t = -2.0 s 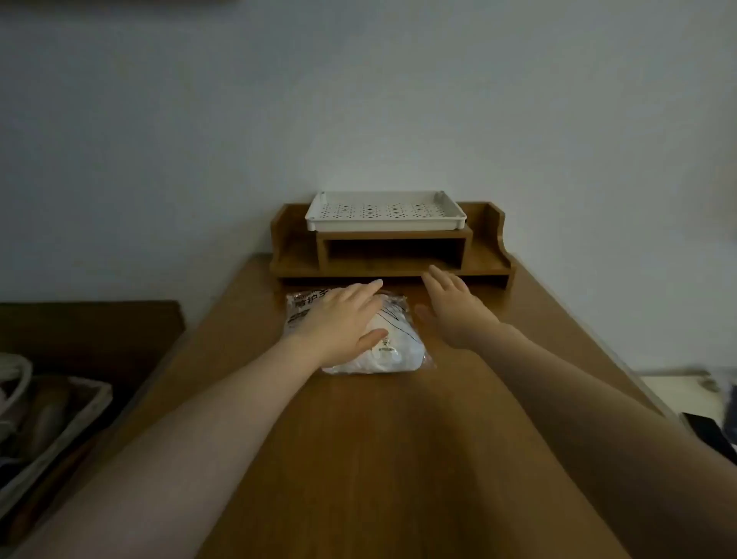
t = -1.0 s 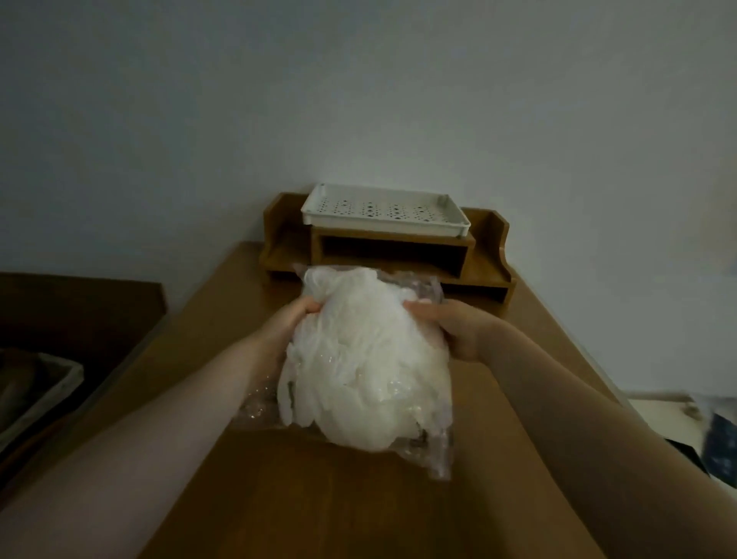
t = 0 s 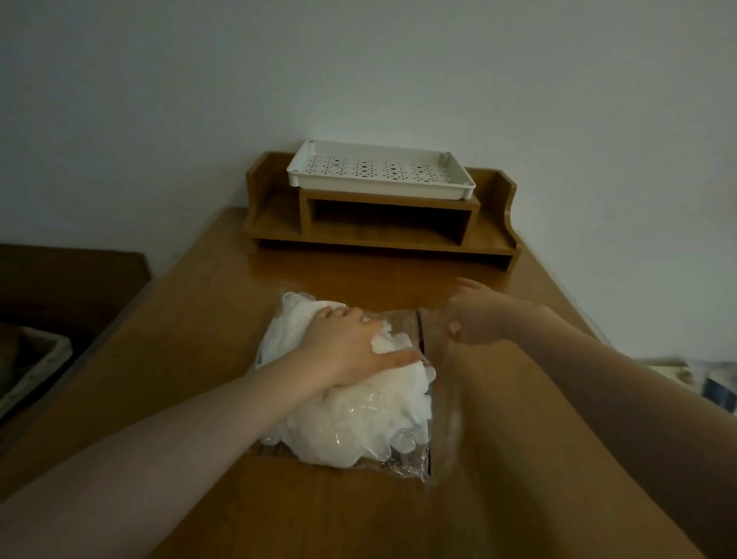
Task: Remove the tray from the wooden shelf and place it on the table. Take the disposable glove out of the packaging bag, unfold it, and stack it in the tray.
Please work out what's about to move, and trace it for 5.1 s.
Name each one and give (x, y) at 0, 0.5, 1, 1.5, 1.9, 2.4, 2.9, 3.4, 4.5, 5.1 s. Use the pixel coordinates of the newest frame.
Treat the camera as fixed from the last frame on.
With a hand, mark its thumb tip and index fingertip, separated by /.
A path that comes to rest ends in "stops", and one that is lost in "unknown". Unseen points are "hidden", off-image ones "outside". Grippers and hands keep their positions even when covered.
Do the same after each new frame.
clear plastic bag of gloves: (346, 390) (299, 373) (277, 352) (272, 356) (231, 357) (228, 365) (219, 359) (212, 360) stops
white perforated tray: (381, 171) (381, 171) (381, 171) (397, 196) (508, 356) (473, 344) (445, 320) stops
left hand: (419, 353)/(392, 320) (333, 340)/(316, 311) (394, 314)/(391, 317) (365, 347)/(330, 350) (346, 365)/(321, 368) (349, 388)/(334, 357) (324, 341)/(306, 327) (320, 333)/(300, 295) (311, 350)/(314, 325) (338, 348)/(274, 371)
right hand: (444, 328)/(433, 328) (427, 358)/(436, 371) (389, 209)/(389, 165) (387, 225)/(382, 218) (427, 343)/(430, 343) (442, 372)/(433, 358) (476, 359)/(462, 356) (317, 327)/(312, 338) (366, 314)/(365, 324) (328, 337)/(326, 346)

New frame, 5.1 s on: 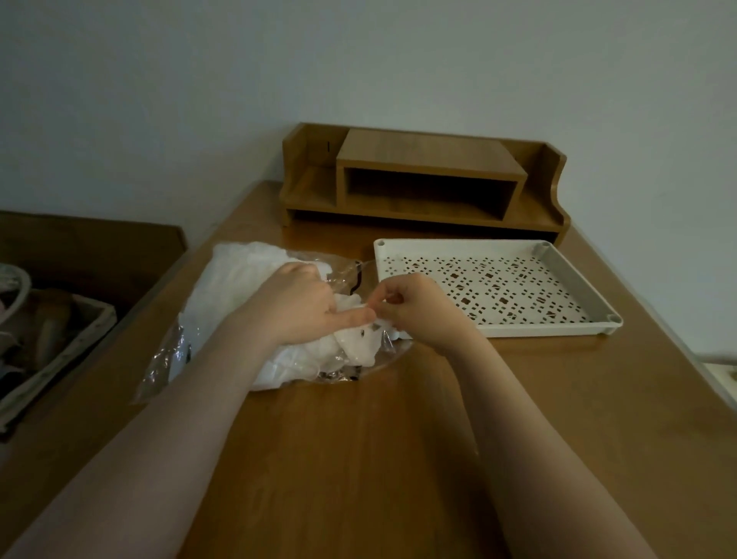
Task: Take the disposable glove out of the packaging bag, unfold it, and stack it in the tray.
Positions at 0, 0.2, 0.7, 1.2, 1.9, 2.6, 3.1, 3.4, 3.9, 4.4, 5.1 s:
clear plastic bag of gloves: (253, 313) (249, 316) (251, 316) (236, 316) stops
white disposable glove: (368, 320) (374, 310) (384, 300) (463, 280) (543, 351) (509, 370) (597, 327) (537, 346) (517, 329) (498, 314) (506, 322)
left hand: (378, 312)/(311, 334) (363, 309)/(333, 313) (343, 314)/(360, 305) (320, 320)/(308, 303) (477, 312)/(465, 316) (439, 328)/(423, 334) (478, 258)/(489, 279) (475, 321)/(456, 299) (428, 286)/(448, 293) (458, 311)/(444, 275) (489, 336)/(467, 290)
right hand: (366, 304)/(364, 311) (378, 278)/(376, 293) (391, 261)/(382, 287) (469, 228)/(461, 234) (511, 289)/(496, 301) (493, 334)/(486, 338) (600, 284)/(551, 310) (533, 330)/(532, 320) (529, 294)/(528, 304) (466, 328)/(467, 281) (480, 355)/(505, 295)

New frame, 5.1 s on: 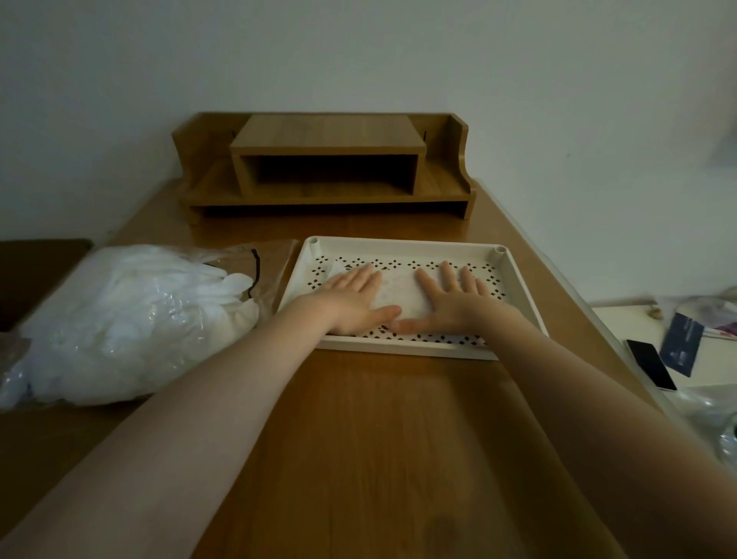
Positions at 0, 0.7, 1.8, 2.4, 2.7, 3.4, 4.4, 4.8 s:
white disposable glove: (400, 294) (357, 300) stops
white disposable glove: hidden hidden (265, 296) (247, 297) (247, 301) (263, 315) (294, 307) (342, 287)
left hand: (399, 310)/(379, 268) (232, 212)/(260, 204) (240, 284)/(261, 282) (238, 254)/(245, 272) (241, 250)/(249, 260) (267, 311)/(256, 303) (258, 285)/(257, 298) (238, 298)/(243, 285)
right hand: (389, 329)/(417, 268) (249, 280)/(240, 283) (323, 251)/(309, 254) (221, 300)/(234, 263) (230, 320)/(251, 294) (248, 295)/(266, 305) (346, 232)/(316, 251) (364, 217)/(331, 235)

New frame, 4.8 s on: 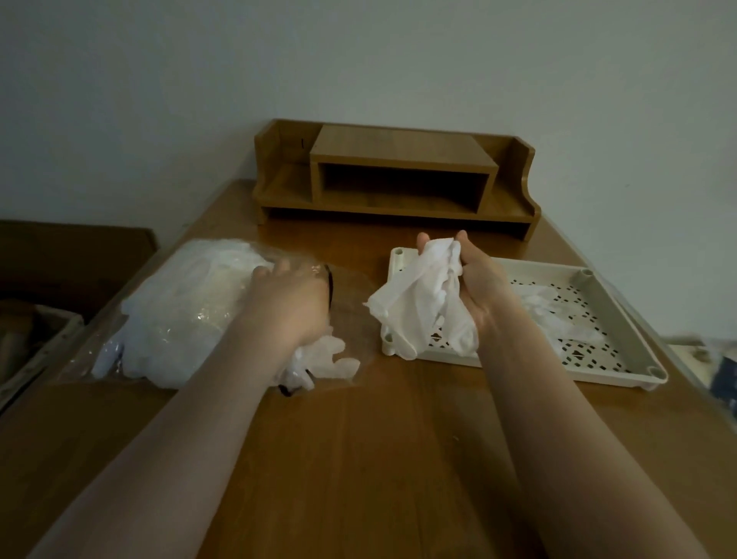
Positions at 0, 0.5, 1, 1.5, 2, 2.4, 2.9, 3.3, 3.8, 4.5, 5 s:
white disposable glove: (424, 297) (527, 283) (582, 288) (605, 310) (569, 305) (573, 284) (655, 276) (635, 293) (524, 303) (495, 310) (512, 313)
left hand: (321, 299)/(321, 287) (441, 239)/(440, 246) (532, 186)/(535, 208) (496, 248)/(489, 277) (474, 241)/(459, 271) (462, 256)/(465, 274) (519, 239)/(533, 256) (488, 261)/(489, 281) (433, 270)/(423, 283) (405, 272)/(398, 254) (457, 317)/(443, 285)
right hand: (452, 232)/(419, 246) (545, 213)/(509, 230) (516, 276)/(486, 269) (553, 304)/(530, 318) (535, 287)/(511, 297) (558, 264)/(537, 275) (601, 266)/(548, 276) (619, 289)/(582, 298) (534, 303)/(535, 298) (505, 289)/(520, 274) (551, 309)/(527, 293)

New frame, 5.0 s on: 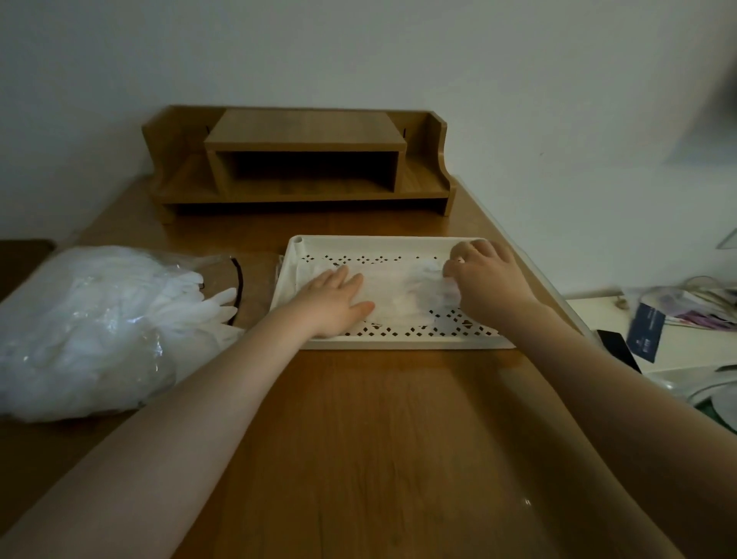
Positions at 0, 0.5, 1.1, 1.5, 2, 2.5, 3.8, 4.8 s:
clear plastic bag of gloves: (113, 331) (113, 331) (113, 331) (113, 331) (113, 331) (93, 329) stops
white perforated tray: (400, 292) (400, 292) (400, 292) (400, 292) (385, 270) (378, 271) stops
white disposable glove: (397, 293) (388, 290) (378, 289) (330, 279) (330, 279) (330, 279) (330, 279) hidden
white disposable glove: hidden hidden hidden hidden hidden (227, 363) (345, 266) (391, 276)
left hand: (372, 300)/(361, 269) (356, 293)/(358, 267) (378, 303)/(362, 263) (389, 302)/(367, 257) (379, 316)/(369, 305) (213, 258)/(233, 279) (355, 180)/(355, 194) (340, 243)/(339, 262)
right hand: (460, 281)/(440, 267) (417, 287)/(414, 281) (370, 317)/(382, 268) (392, 309)/(411, 254) (355, 268)/(356, 244) (185, 343)/(201, 340) (370, 231)/(343, 227) (417, 234)/(427, 247)

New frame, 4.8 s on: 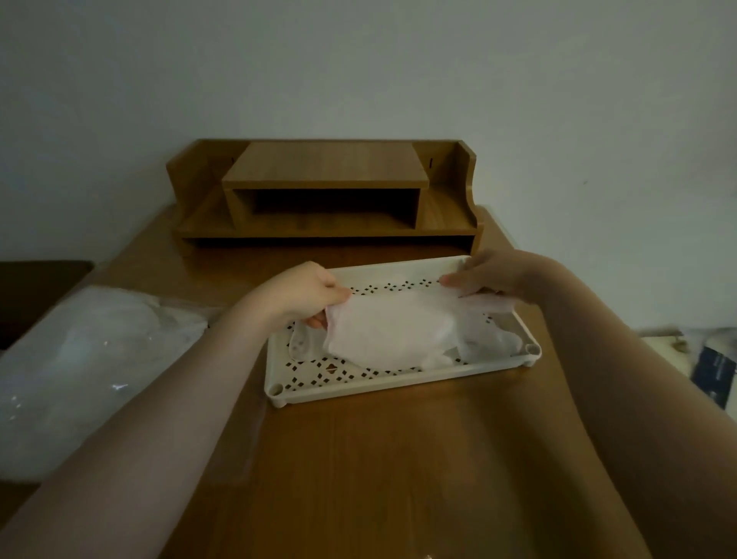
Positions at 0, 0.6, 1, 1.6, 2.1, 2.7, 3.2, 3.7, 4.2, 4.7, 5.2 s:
clear plastic bag of gloves: (98, 375) (98, 375) (98, 375) (98, 375) (98, 375) (101, 373) (113, 373) (109, 375) (120, 373) (117, 375) (113, 373)
white disposable glove: (405, 326) (383, 326) (395, 328) (387, 326) (375, 326) (293, 353) stops
white disposable glove: hidden hidden hidden hidden hidden hidden hidden (222, 334) (249, 331) (241, 329) (248, 315)
left hand: (350, 291)/(348, 311) (346, 279)/(335, 253) (384, 330)/(365, 295) (375, 349)/(356, 292) (376, 351)/(347, 287) (213, 273)/(239, 285) (218, 312)/(233, 319) (232, 347)/(223, 332) (224, 352)/(226, 349) (213, 363)/(209, 354) (204, 362)/(209, 326)
right hand: (435, 283)/(447, 295) (408, 280)/(409, 243) (418, 314)/(399, 293) (422, 310)/(407, 286) (404, 332)/(405, 298) (220, 364)/(214, 358) (244, 345)/(227, 322) (243, 323)/(236, 327) (295, 282)/(277, 290) (260, 318)/(273, 330) (296, 270)/(294, 284)

